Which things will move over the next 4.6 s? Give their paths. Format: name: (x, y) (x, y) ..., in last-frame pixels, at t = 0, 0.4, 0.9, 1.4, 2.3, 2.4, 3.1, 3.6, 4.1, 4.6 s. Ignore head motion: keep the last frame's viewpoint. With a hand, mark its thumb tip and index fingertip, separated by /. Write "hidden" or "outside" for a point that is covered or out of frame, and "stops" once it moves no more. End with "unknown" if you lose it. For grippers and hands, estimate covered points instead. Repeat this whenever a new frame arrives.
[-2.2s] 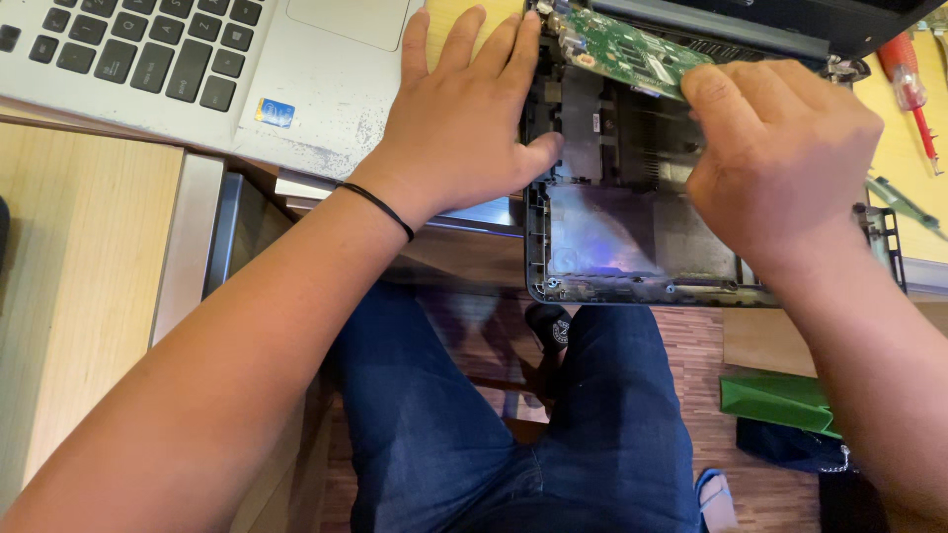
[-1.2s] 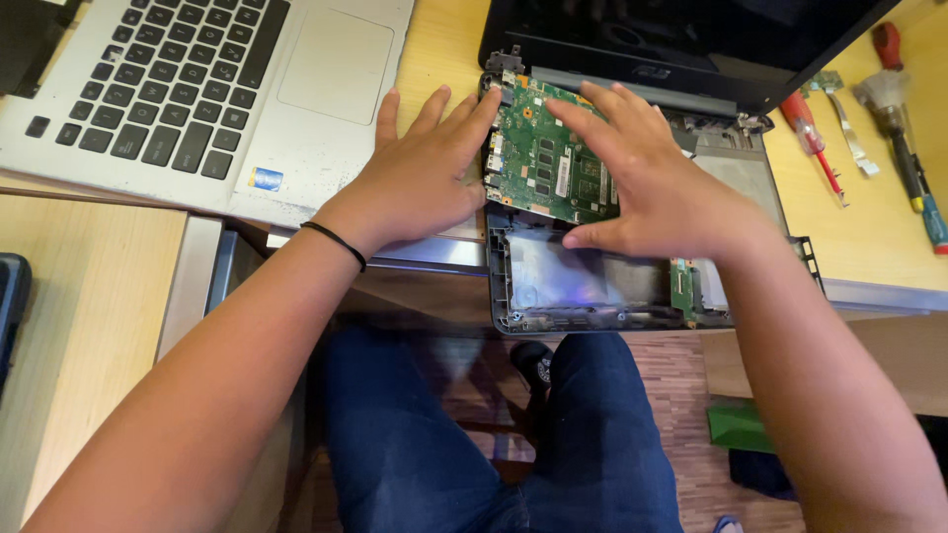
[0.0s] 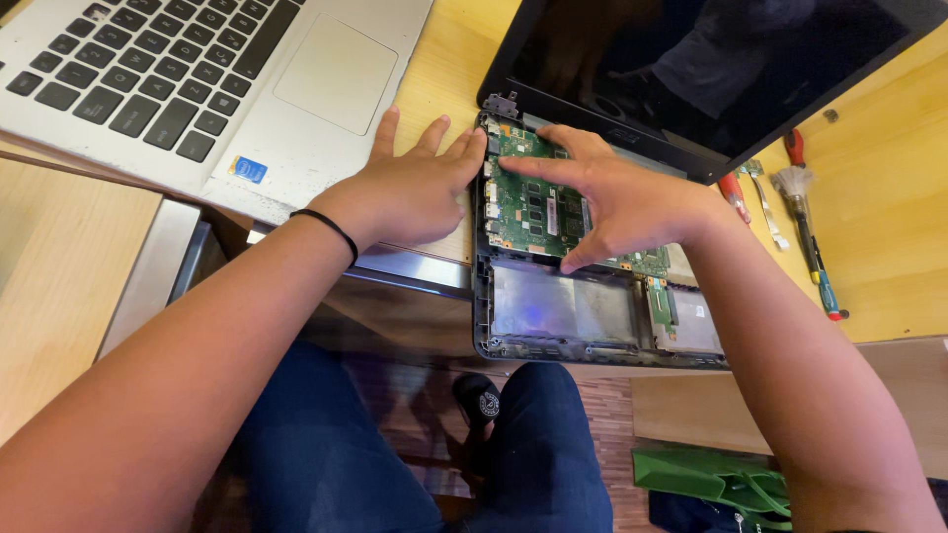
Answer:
green laptop motherboard: (560, 204) (560, 211) (556, 211) (555, 212) (556, 212) (557, 212) (569, 210) (583, 202) stops
black opened laptop chassis with screen: (616, 151) (616, 151) (616, 151) (616, 151) (616, 151) (616, 151) (663, 149) (662, 147) (670, 130) (664, 136)
left hand: (445, 194)/(483, 136) (477, 191)/(486, 138) (487, 191)/(486, 137) (503, 215)/(489, 136) (473, 205)/(488, 137) (474, 204)/(488, 137) (483, 115)/(489, 91) (489, 123)/(478, 102) stops
right hand: (563, 275)/(502, 160) (564, 278)/(502, 164) (562, 280)/(501, 173) (538, 272)/(502, 177) (530, 268)/(508, 176) (530, 267)/(508, 176) (534, 271)/(515, 175) (548, 276)/(530, 170) (557, 278)/(531, 178) (561, 281)/(532, 180)

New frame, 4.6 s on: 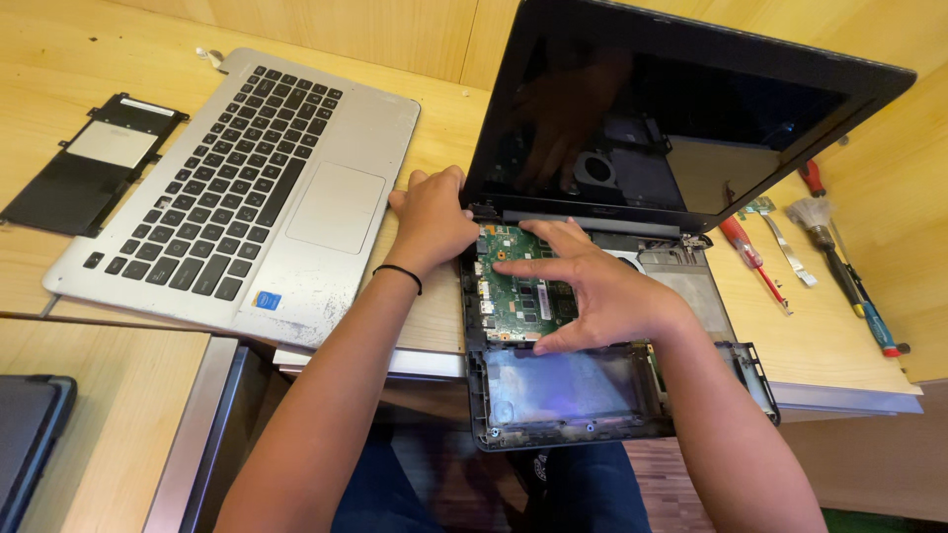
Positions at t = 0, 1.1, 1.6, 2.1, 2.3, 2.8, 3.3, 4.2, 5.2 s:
green laptop motherboard: (548, 289) (537, 299) (536, 299) (533, 300) (528, 300) (526, 304) (534, 302) stops
right hand: (537, 361)/(498, 272) (526, 370)/(485, 297) (515, 369)/(481, 287) (479, 357)/(455, 280) (489, 370)/(454, 277) (491, 373)/(449, 280) (500, 303)/(470, 258) (547, 257)/(531, 243) (513, 261)/(493, 237)

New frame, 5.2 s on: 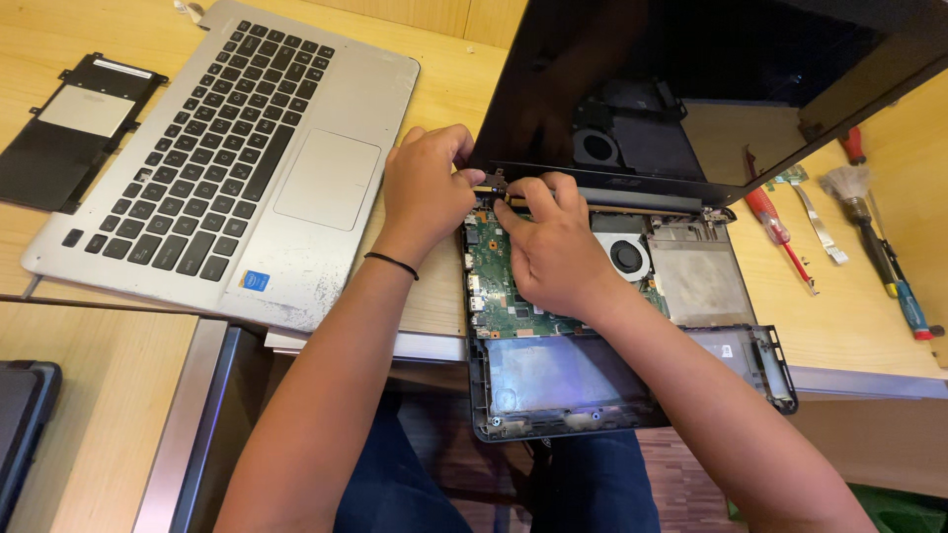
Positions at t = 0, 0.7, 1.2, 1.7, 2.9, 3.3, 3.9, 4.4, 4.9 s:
left hand: (479, 178)/(468, 170) (472, 190)/(469, 183) (466, 195)/(463, 182) (470, 197)/(469, 185) (460, 196)/(469, 186) (461, 197)/(470, 185) (463, 198)/(468, 184) (465, 201)/(470, 185) (467, 202)/(484, 181)
right hand: (518, 237)/(496, 211) (524, 236)/(500, 183) (504, 357)/(460, 259) (504, 352)/(460, 260) (506, 361)/(466, 224) (502, 360)/(468, 221) (494, 361)/(469, 224) (497, 357)/(476, 220) (695, 277)/(685, 255)

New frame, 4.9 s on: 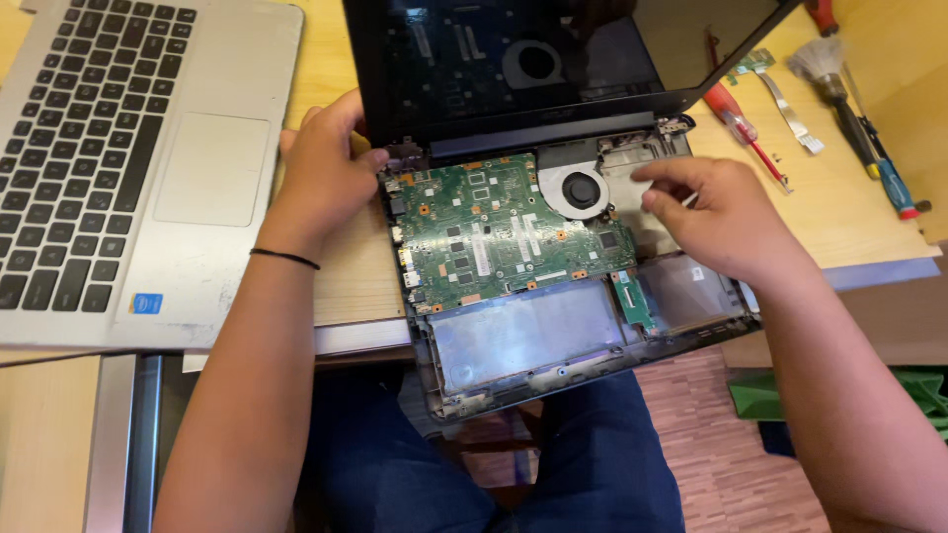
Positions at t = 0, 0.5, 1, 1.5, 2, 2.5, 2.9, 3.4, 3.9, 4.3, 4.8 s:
left hand: (375, 163)/(387, 135) (372, 159)/(383, 125) (375, 156)/(385, 125) (372, 159)/(385, 127) (373, 157)/(384, 123) (373, 161)/(382, 127) (374, 163)/(389, 117) (379, 161)/(394, 113) (384, 159)/(393, 128) (383, 158)/(394, 126) (381, 161)/(392, 119)
right hand: (640, 199)/(627, 176) (616, 260)/(611, 219) (571, 272)/(563, 181) (557, 283)/(541, 193) (569, 288)/(574, 173) (554, 295)/(554, 217) (554, 287)/(544, 239) (531, 290)/(515, 263) (548, 282)/(520, 266) stops

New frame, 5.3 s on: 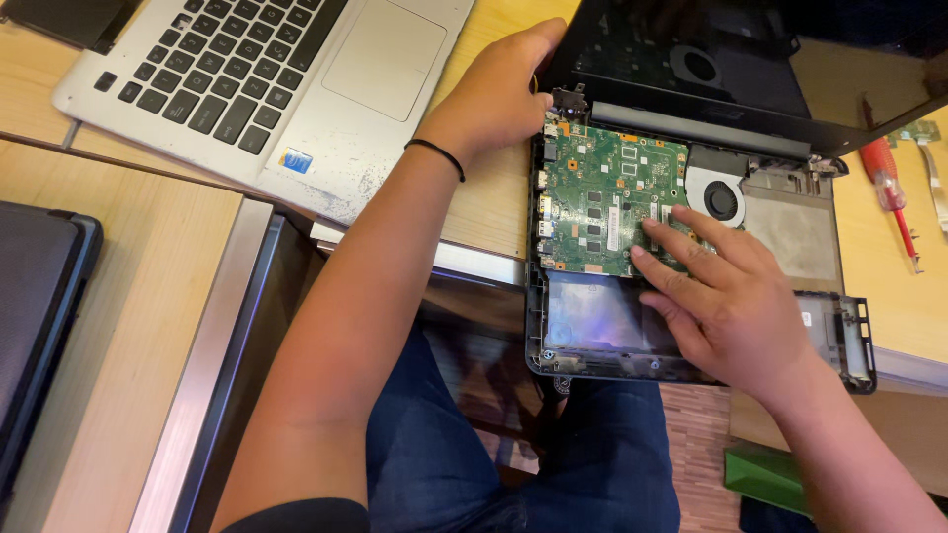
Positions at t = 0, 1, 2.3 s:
green laptop motherboard: (622, 206) (588, 207) (598, 206)
black opened laptop chassis with screen: (702, 133) (673, 136) (676, 135)
right hand: (647, 290)/(634, 252) (552, 278)/(522, 160) (548, 272)/(537, 190)

